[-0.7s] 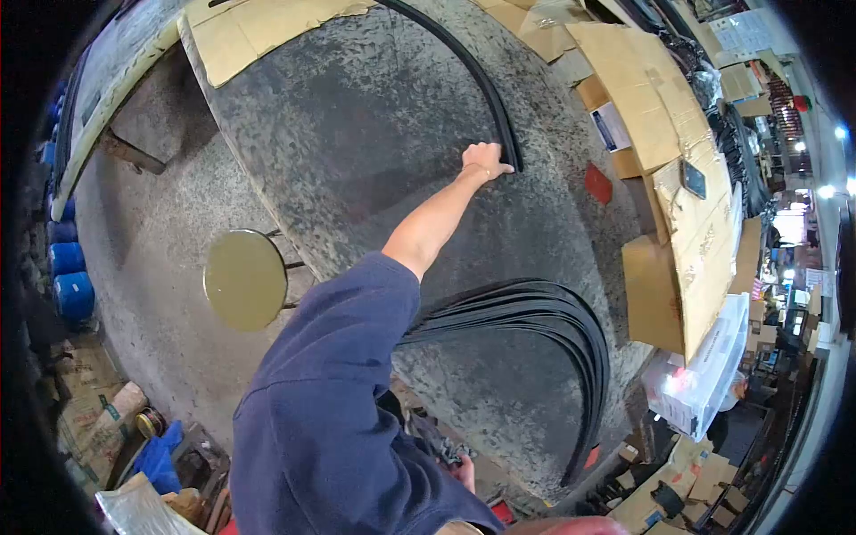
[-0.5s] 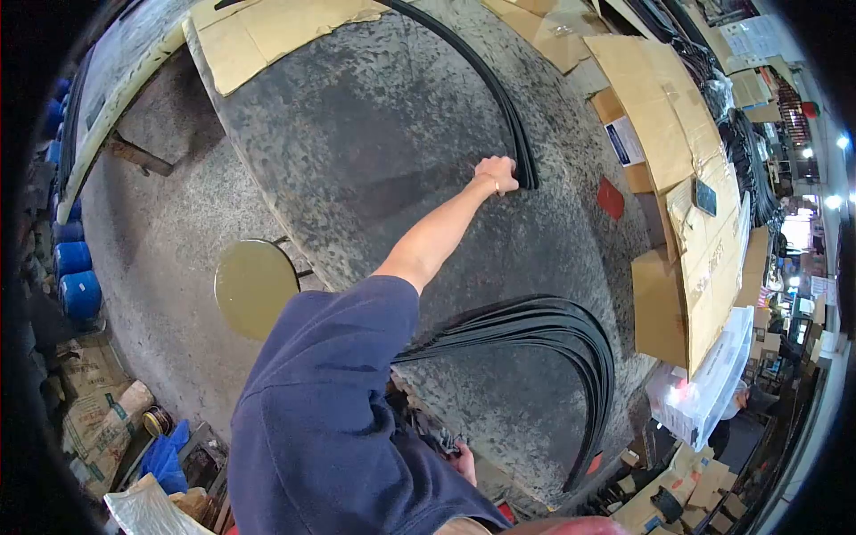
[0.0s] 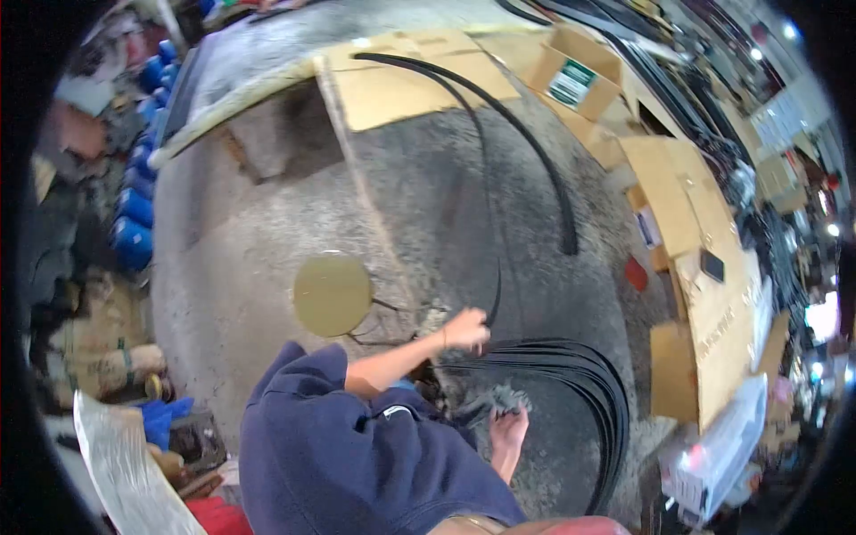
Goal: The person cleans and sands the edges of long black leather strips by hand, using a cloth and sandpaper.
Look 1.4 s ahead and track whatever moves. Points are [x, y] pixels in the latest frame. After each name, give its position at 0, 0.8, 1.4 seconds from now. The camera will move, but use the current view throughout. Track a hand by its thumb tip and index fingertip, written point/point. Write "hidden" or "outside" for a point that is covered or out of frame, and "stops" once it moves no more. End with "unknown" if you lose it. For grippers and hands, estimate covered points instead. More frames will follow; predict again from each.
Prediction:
long black leather strip: [481, 140] [374, 240] [342, 317]
gray cloth rag: [498, 400] [389, 409] [332, 419]
left hand: [485, 332]/[483, 335] [370, 429]/[371, 427] [315, 424]/[309, 415]
right hand: [520, 403]/[513, 397] [390, 409]/[394, 403] [342, 418]/[319, 412]

